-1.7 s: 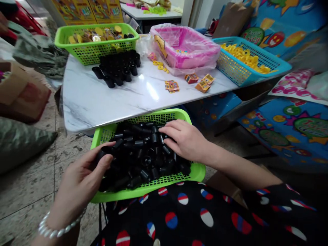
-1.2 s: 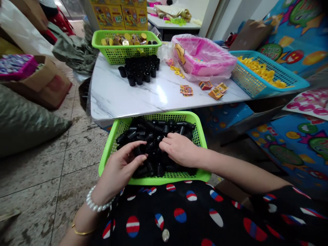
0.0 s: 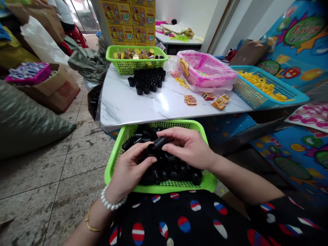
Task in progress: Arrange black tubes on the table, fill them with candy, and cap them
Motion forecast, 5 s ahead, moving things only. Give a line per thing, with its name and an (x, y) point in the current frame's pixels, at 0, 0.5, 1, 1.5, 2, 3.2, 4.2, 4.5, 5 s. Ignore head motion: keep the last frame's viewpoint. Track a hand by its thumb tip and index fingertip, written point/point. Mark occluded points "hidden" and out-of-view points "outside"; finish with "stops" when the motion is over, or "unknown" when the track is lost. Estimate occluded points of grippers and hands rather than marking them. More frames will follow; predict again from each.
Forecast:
handful of black tubes: (149, 150) (143, 151) (142, 152) (142, 155) hidden (133, 166) (134, 159) (135, 161) (99, 169)
black plastic tube: (160, 143) (153, 143) (154, 143) (154, 146) hidden hidden hidden hidden hidden
left hand: (155, 158)/(155, 145) (149, 156)/(149, 144) (150, 158)/(150, 146) (150, 159)/(151, 147) (123, 147)/(129, 155) (139, 170)/(138, 156) (139, 162)/(139, 150) (143, 163)/(143, 152) (98, 158)/(101, 153)
right hand: (165, 148)/(157, 136) (160, 144)/(152, 131) (159, 148)/(153, 135) (158, 151)/(152, 139) (159, 155)/(149, 144) (149, 147)/(150, 147) (150, 151)/(142, 141) (141, 175)/(133, 149) (147, 128)/(144, 128)

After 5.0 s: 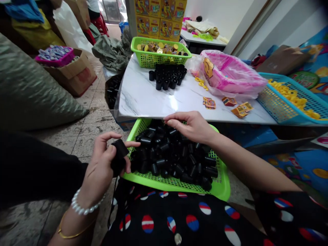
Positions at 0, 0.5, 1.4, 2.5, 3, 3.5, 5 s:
handful of black tubes: (119, 154) (111, 155) (139, 151) (136, 151) (146, 150) (153, 153) (166, 116)
black plastic tube: hidden hidden hidden hidden (172, 137) (162, 141) (173, 110)
left hand: (119, 144)/(122, 139) (114, 146)/(115, 143) (149, 153)/(150, 146) (145, 156)/(144, 146) (151, 156)/(152, 147) (159, 157)/(161, 150) (169, 121)/(163, 88)
right hand: (168, 123)/(163, 122) (156, 145)/(148, 143) (178, 159)/(174, 153) (166, 165)/(164, 158) (176, 137)/(165, 129) (168, 143)/(162, 125) (171, 112)/(164, 104)

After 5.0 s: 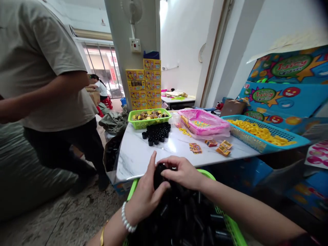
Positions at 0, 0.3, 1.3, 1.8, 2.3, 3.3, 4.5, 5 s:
handful of black tubes: (160, 176) (138, 143) hidden hidden hidden hidden hidden hidden
black plastic tube: (165, 169) (174, 134) hidden hidden hidden hidden hidden hidden
handful of black tubes: hidden hidden hidden hidden (158, 209) (143, 205) (153, 203) (157, 208)
left hand: (163, 180)/(154, 154) (144, 142)/(143, 138) (148, 156)/(145, 153) (170, 220)/(167, 208) (164, 215)/(163, 198) (152, 196)/(152, 207) (160, 210)/(156, 200) (162, 214)/(159, 202)
right hand: (163, 172)/(157, 165) (173, 135)/(173, 132) (178, 140)/(177, 134) (181, 195)/(174, 189) (178, 204)/(172, 198) (169, 183)/(166, 182) (179, 202)/(179, 204) (177, 186)/(178, 186)

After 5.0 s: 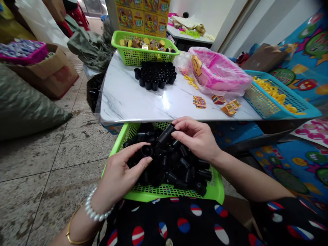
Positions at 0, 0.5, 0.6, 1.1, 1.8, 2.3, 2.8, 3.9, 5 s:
handful of black tubes: (145, 152) (145, 153) (146, 154) (150, 164) (150, 161) (130, 169) (133, 168) (135, 160) (151, 161)
black plastic tube: (166, 134) (161, 149) (159, 153) (159, 155) hidden hidden hidden hidden hidden
left hand: (150, 158)/(148, 147) (155, 158)/(151, 140) (158, 161)/(151, 138) (162, 169)/(160, 151) (153, 155)/(158, 157) (139, 148)/(142, 159) (136, 144)/(140, 160) (152, 159)/(147, 144) (165, 166)/(165, 151)
right hand: (172, 136)/(174, 135) (169, 153)/(162, 137) (167, 155)/(159, 143) (165, 161)/(156, 148) (164, 170)/(151, 147) (168, 167)/(165, 159) (171, 194)/(165, 189) (166, 148)/(164, 145) (176, 146)/(165, 138)

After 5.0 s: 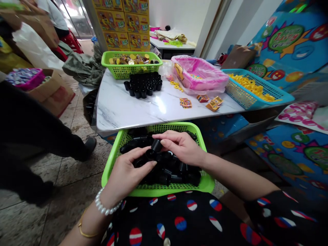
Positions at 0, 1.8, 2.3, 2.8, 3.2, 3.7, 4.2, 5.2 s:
handful of black tubes: (143, 159) (103, 82) (123, 82) hidden hidden hidden hidden hidden
black plastic tube: (156, 146) (151, 95) (162, 99) (159, 87) hidden hidden hidden hidden
black plastic tube: hidden (157, 104) (155, 111) (158, 116) (111, 93) hidden hidden (117, 89)
left hand: (155, 161)/(155, 149) (108, 76)/(107, 77) (121, 72)/(119, 71) (161, 119)/(161, 115) (117, 95)/(113, 93) (125, 88)/(122, 88) (118, 95)/(119, 89) (120, 87)/(117, 83)
right hand: (162, 143)/(152, 138) (153, 100)/(153, 96) (164, 102)/(163, 99) (158, 92)/(158, 86) (172, 117)/(170, 116) (185, 138)/(181, 134) (162, 145)/(157, 141) (162, 146)/(157, 145)

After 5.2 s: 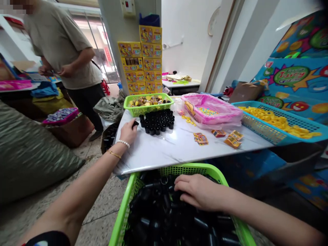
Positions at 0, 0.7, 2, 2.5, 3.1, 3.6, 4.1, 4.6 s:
handful of black tubes: hidden hidden (152, 203) (147, 199) (144, 209) (139, 209) (139, 219) (151, 221)
left hand: (138, 123)/(136, 120) (141, 124)/(138, 122) (164, 219)/(158, 193) (154, 204)/(149, 187) (153, 217)/(147, 192) (151, 210)/(150, 198) (143, 221)/(147, 205) (153, 233)/(154, 194)
right hand: (182, 195)/(175, 192) (148, 120)/(148, 122) (171, 208)/(163, 193) (161, 197)/(164, 193) (177, 194)/(168, 191) (154, 218)/(149, 181) (159, 213)/(156, 200) (153, 200)/(157, 169)

